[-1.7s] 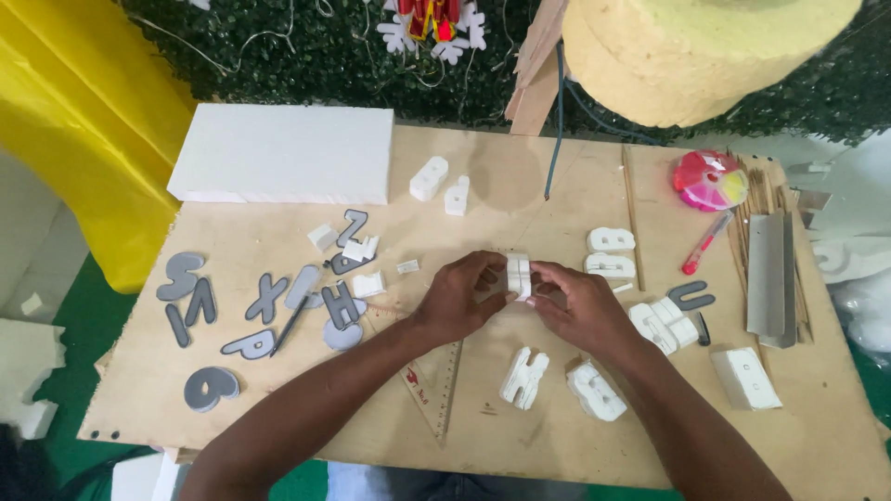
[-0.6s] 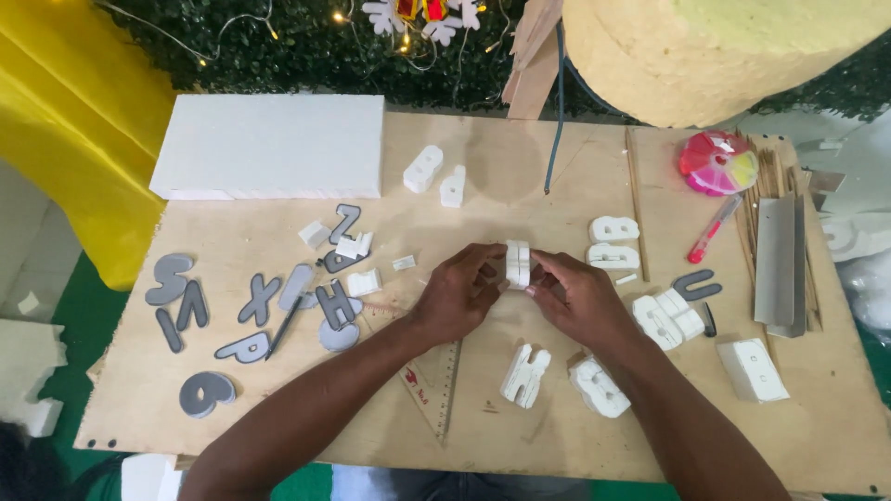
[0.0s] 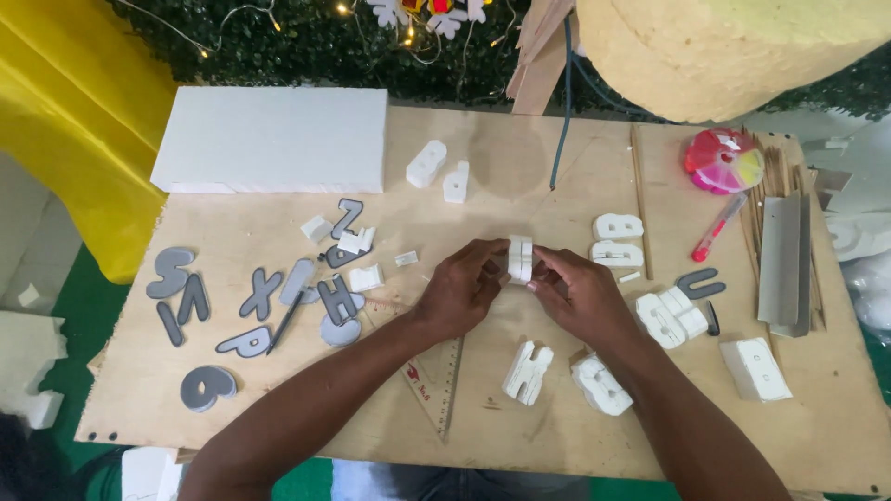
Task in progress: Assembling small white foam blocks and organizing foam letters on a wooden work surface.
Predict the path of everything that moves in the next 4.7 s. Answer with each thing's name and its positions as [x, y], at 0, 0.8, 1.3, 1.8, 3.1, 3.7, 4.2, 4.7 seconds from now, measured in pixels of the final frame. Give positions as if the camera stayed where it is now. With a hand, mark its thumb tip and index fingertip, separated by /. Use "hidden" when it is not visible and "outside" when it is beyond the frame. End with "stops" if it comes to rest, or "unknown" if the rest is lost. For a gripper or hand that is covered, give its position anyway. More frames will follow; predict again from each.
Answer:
right hand: [534, 279]/[530, 249] [535, 279]/[528, 251] [536, 277]/[527, 249] [537, 274]/[530, 247] [538, 268]/[531, 242] [539, 264]/[530, 237] stops

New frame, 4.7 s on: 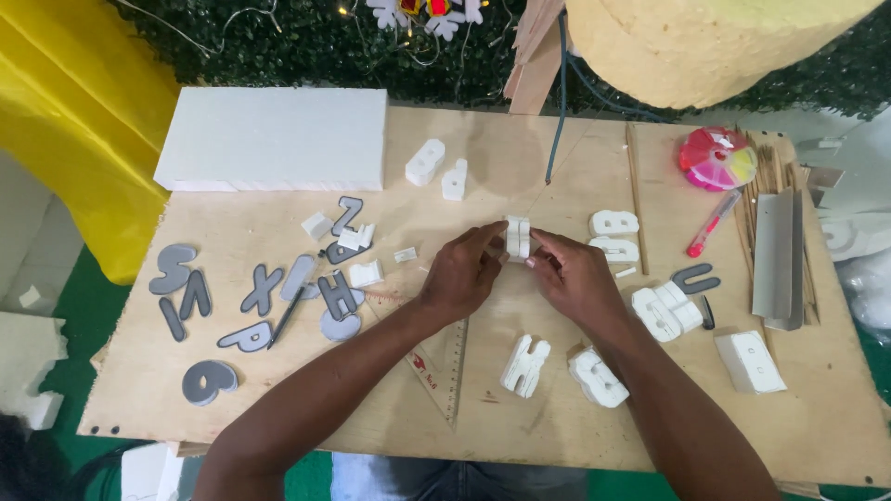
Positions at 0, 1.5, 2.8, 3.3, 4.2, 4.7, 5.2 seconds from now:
white foam letter block: [518, 238] [518, 233] [518, 227] [519, 226] [518, 222] stops
left hand: [495, 256]/[502, 227] [494, 249]/[504, 219] [499, 244]/[505, 214] [495, 243]/[504, 212] [498, 238]/[505, 209] stops
right hand: [535, 255]/[527, 229] [536, 251]/[526, 226] [538, 245]/[530, 223] [534, 241]/[527, 221] stops

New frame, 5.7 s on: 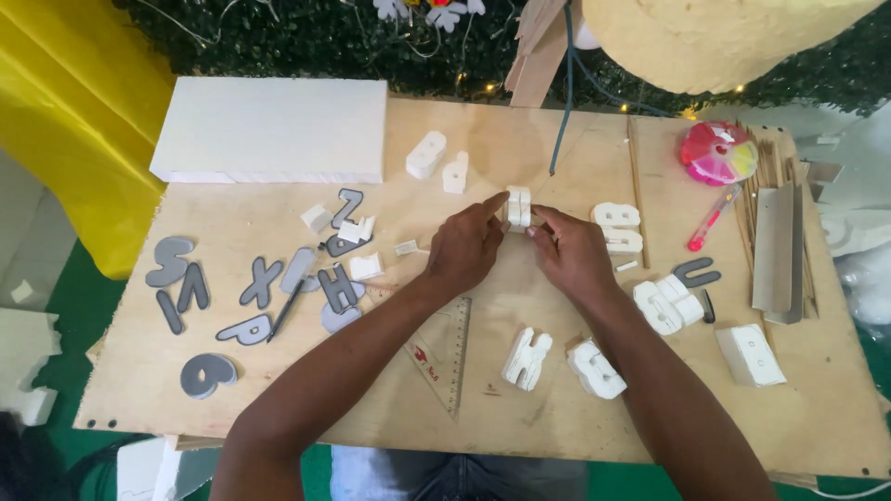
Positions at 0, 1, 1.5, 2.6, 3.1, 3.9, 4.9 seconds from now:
white foam letter block: [518, 207] [517, 205] [516, 203] [516, 198] [518, 205] [451, 133] [425, 201]
left hand: [500, 223]/[504, 196] [498, 222]/[503, 192] [496, 219]/[500, 193] [485, 218]/[487, 193] [517, 179]/[511, 158] [452, 120]/[455, 105] [410, 196]/[408, 180]
right hand: [537, 223]/[529, 208] [537, 222]/[529, 212] [534, 220]/[531, 211] [538, 217]/[533, 213] [557, 223]/[552, 208] [577, 241]/[576, 224] [591, 243]/[589, 226]

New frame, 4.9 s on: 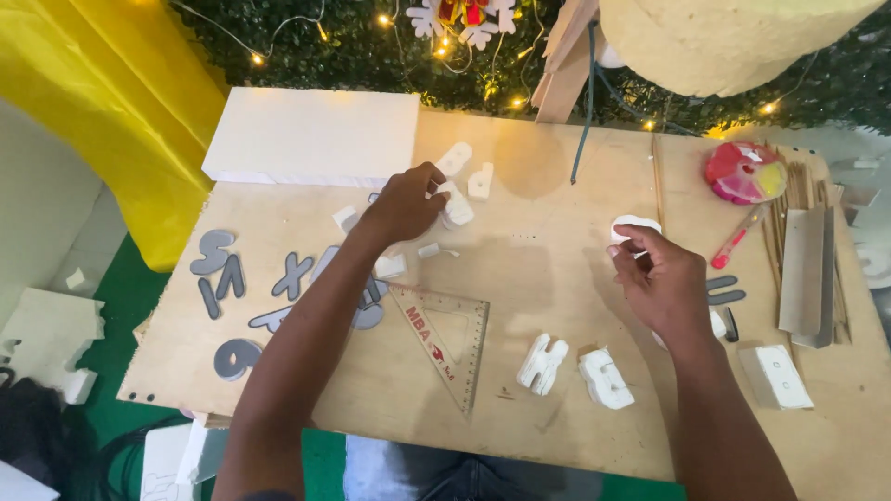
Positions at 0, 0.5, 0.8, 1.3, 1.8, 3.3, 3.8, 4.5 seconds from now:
white foam letter block: [682, 323] [682, 323] [682, 323] [667, 315] [637, 295] [544, 257] [542, 253] [540, 250]
left hand: [441, 199]/[440, 184] [458, 193]/[452, 181] [508, 261]/[508, 242] [491, 279]/[498, 270] [493, 280]/[503, 273] [531, 299]/[538, 264] [527, 294]/[536, 256] [525, 298]/[532, 252]
right hand: [617, 251]/[616, 234] [729, 235]/[728, 219] [705, 248]/[700, 236] [650, 329]/[665, 283] [635, 299]/[641, 271] [554, 287]/[551, 254] [555, 283]/[552, 248] [554, 278]/[550, 245]

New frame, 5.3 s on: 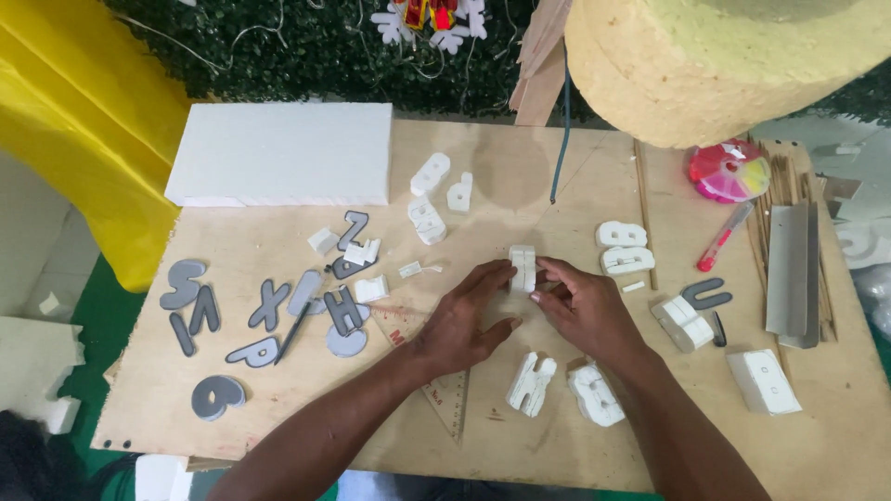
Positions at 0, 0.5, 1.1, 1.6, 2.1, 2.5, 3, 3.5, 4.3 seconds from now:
right hand: [540, 293]/[533, 257] [541, 292]/[531, 260] [543, 289]/[532, 259] [544, 285]/[532, 256] [543, 282]/[530, 255] [542, 281]/[531, 253] [545, 275]/[532, 251] stops

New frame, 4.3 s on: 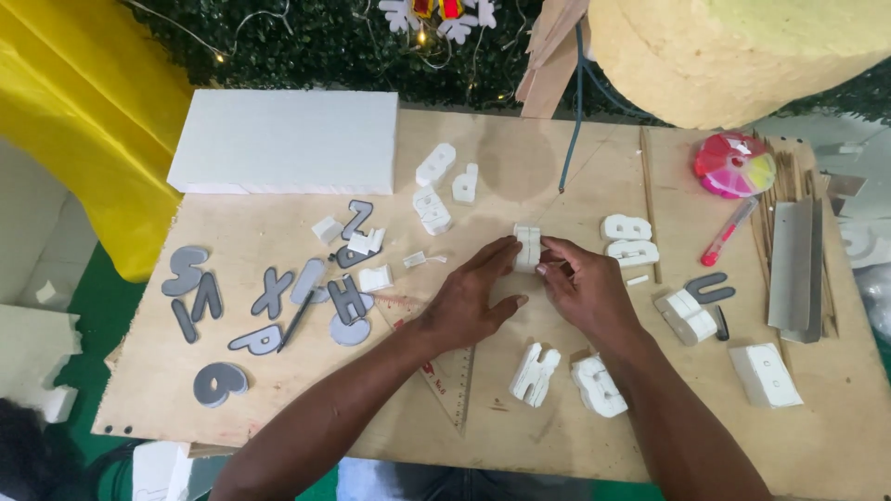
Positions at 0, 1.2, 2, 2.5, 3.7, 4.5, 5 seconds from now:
white foam letter block: [526, 248] [526, 244] [527, 240] [526, 237] [526, 233] stops
right hand: [549, 264]/[536, 239] [549, 259]/[537, 237] [548, 255]/[536, 234] [549, 253]/[537, 232] [547, 249]/[539, 228] [547, 247]/[537, 225] [550, 245]/[541, 221]

